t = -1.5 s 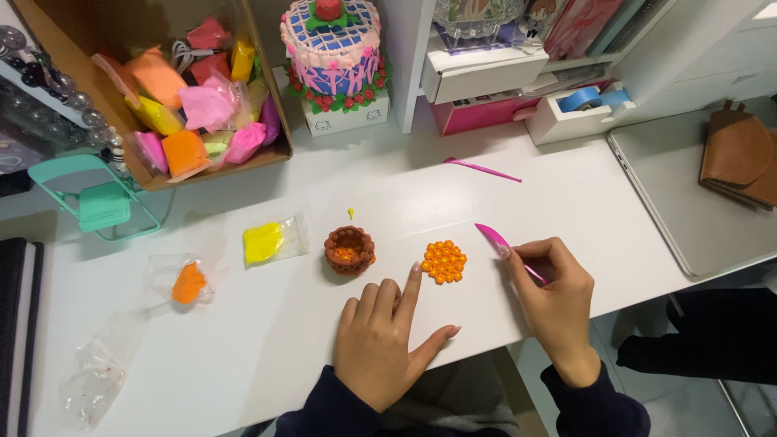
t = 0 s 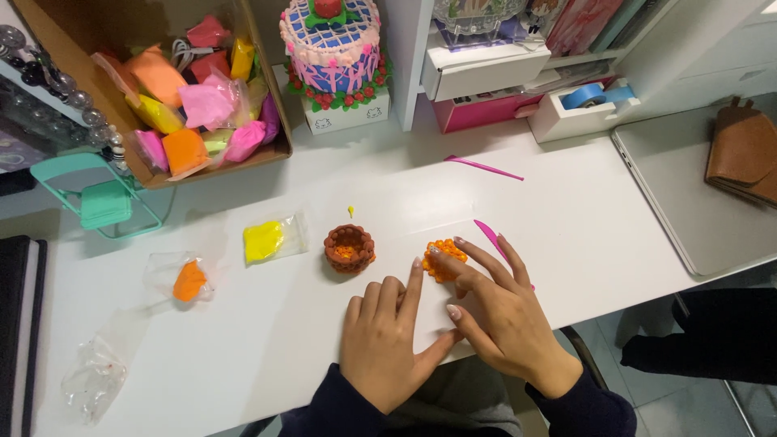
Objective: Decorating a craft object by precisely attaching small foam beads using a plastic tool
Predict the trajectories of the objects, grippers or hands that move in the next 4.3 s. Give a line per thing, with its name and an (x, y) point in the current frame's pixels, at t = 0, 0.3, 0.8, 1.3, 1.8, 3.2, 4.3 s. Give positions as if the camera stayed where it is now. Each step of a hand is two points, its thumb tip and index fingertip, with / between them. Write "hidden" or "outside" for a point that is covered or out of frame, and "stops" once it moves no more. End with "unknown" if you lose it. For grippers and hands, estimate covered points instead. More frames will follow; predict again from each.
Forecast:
pink plastic clay knife: (503, 252) (503, 252) (503, 252) (503, 252) (503, 252) (503, 252) (519, 234)
right hand: (452, 306)/(447, 280) (457, 303)/(454, 288) (455, 313)/(458, 306) (457, 316)/(441, 268) (459, 313)/(437, 257) (483, 290)/(491, 269) (530, 241)/(536, 242)

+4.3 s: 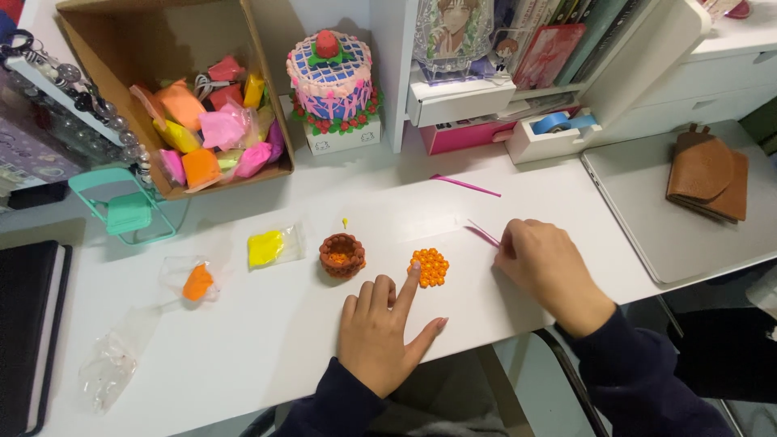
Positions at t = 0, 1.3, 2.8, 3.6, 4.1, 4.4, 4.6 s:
pink plastic clay knife: (495, 243) (456, 226) (469, 239) (480, 244) (469, 258) (462, 262) (456, 262)
left hand: (442, 318)/(415, 269) (446, 294)/(413, 240) (434, 287)/(409, 240) (433, 289)/(411, 244) (430, 287)/(406, 246) stops
right hand: (509, 251)/(515, 252) (456, 227)/(460, 233) (465, 277)/(473, 268) (492, 255)/(493, 256) (478, 268)/(478, 262) (469, 273)/(466, 265) (465, 274)/(460, 267)

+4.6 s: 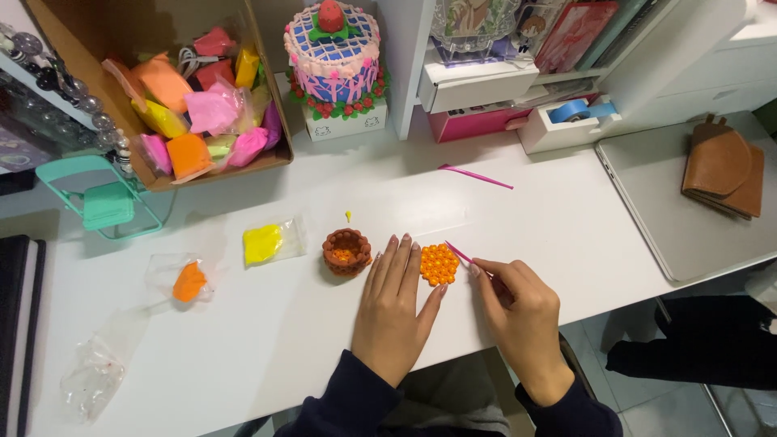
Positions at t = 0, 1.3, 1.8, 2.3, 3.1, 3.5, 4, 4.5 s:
pink plastic clay knife: (477, 265) (477, 273) (473, 279) (476, 277) (474, 253) (462, 243) (459, 234) (455, 231)
right hand: (479, 273)/(474, 265) (482, 280)/(478, 277) (474, 287)/(474, 285) (481, 285)/(477, 281) (480, 260)/(476, 258) (472, 247)/(462, 242) (468, 238)/(455, 231) (461, 233)/(444, 227)

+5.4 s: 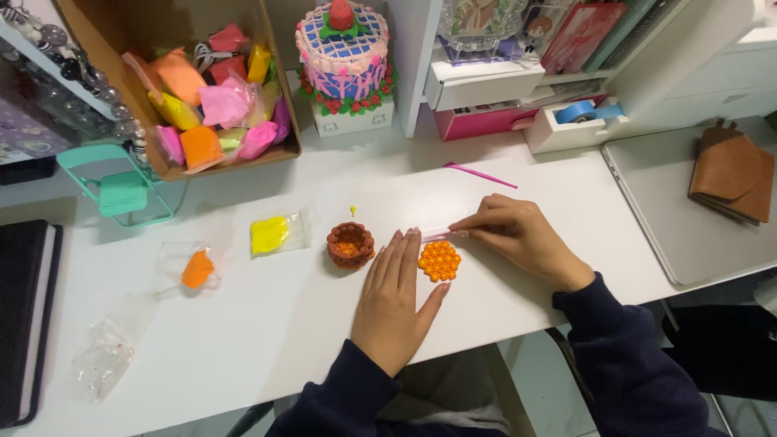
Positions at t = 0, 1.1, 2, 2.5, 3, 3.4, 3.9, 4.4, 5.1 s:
pink plastic clay knife: (458, 232) (477, 288) (471, 276) (475, 275) (485, 277) (502, 277) (473, 297) (455, 297) (461, 303)
left hand: (445, 284)/(417, 233) (444, 300)/(420, 248) (444, 310)/(434, 273) (444, 310)/(433, 272) (444, 312)/(433, 273) (441, 311)/(429, 271) (431, 312)/(423, 270) (426, 314)/(416, 280) (425, 313)/(417, 277)
right hand: (466, 232)/(451, 226) (482, 290)/(475, 280) (480, 276)/(469, 268) (484, 278)/(473, 264) (492, 280)/(482, 269) (505, 286)/(503, 279) (470, 295)/(478, 309) (456, 293)/(459, 310) (462, 295)/(467, 310)

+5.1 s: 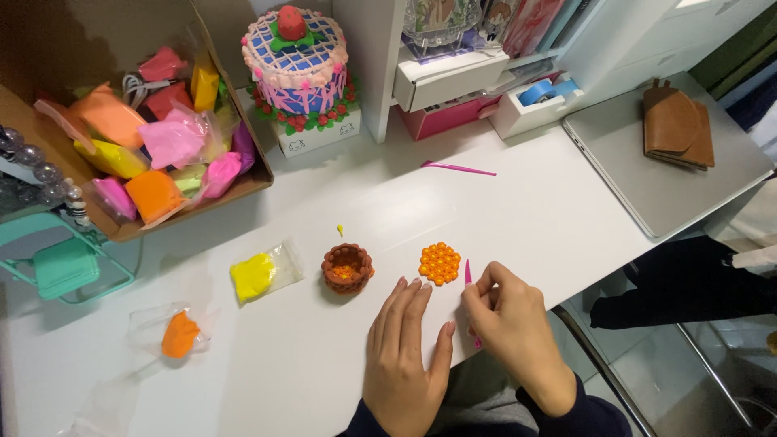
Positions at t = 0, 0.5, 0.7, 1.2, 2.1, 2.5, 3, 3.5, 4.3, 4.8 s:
pink plastic clay knife: (472, 301) (464, 294) (474, 289) (446, 308) (451, 292) (450, 304) (449, 306) (441, 300) (507, 253) (489, 235)
left hand: (446, 322)/(429, 287) (442, 323)/(424, 287) (427, 324)/(418, 289) (419, 328)/(411, 294) (420, 327)/(413, 294) (420, 326)/(414, 293) (422, 324)/(415, 292) (423, 326)/(417, 294) (434, 286)/(418, 244) (474, 276)/(448, 230)
right hand: (472, 293)/(480, 307) (461, 284)/(472, 300) (469, 277)/(479, 297) (446, 308)/(459, 319) (451, 295)/(460, 302) (451, 303)/(463, 315) (447, 306)/(458, 315) (440, 297)/(459, 316) (508, 259)/(505, 257) (488, 231)/(481, 236)

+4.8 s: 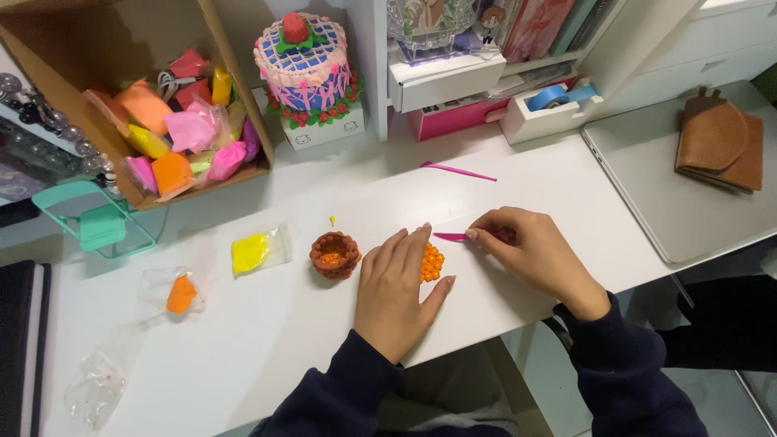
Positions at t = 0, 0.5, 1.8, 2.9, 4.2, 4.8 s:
pink plastic clay knife: (474, 238) (469, 237) (466, 236) (469, 266) (475, 280) (472, 279)
right hand: (471, 233)/(467, 238) (462, 235)/(461, 243) (460, 234)/(458, 234) (466, 266)/(470, 270) (475, 278)/(474, 281) (467, 275)/(467, 278)

